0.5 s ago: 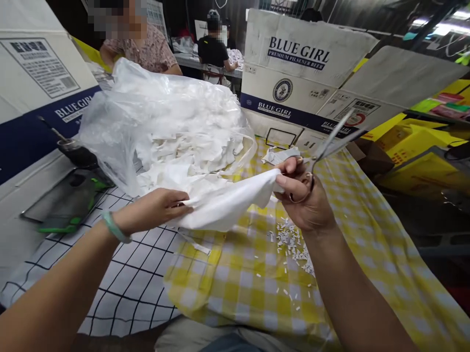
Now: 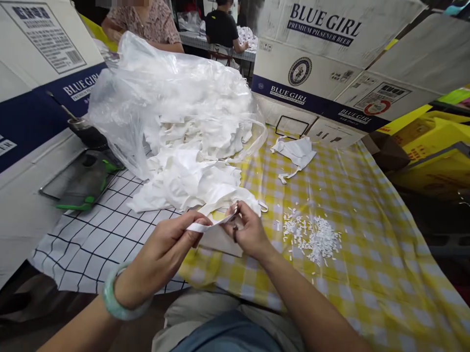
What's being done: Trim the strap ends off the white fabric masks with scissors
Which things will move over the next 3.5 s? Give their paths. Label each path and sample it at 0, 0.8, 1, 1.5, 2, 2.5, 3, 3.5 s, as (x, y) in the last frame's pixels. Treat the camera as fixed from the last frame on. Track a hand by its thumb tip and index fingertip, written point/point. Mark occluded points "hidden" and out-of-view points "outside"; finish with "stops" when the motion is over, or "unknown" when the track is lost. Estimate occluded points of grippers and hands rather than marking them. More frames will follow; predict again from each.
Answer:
metal scissors with brown handles: (235, 215) (277, 204) (269, 210) (282, 237) (286, 256) (288, 257) (291, 255) (313, 267)
white fabric mask: (228, 210) (240, 217) (241, 216) (246, 212) (255, 217) (259, 216) (261, 217) (274, 223)
left hand: (203, 229)/(212, 232) (244, 240)/(249, 248) (245, 235)/(253, 242) (256, 219)/(262, 235) (280, 239)/(280, 255) (284, 241)/(288, 255) (290, 244)/(293, 257) (321, 251)/(316, 268)
right hand: (221, 224)/(230, 216) (253, 213)/(263, 209) (249, 217)/(257, 215) (259, 248)/(264, 240) (275, 273)/(294, 270) (277, 269)/(297, 272) (281, 267)/(300, 274) (302, 272)/(320, 290)

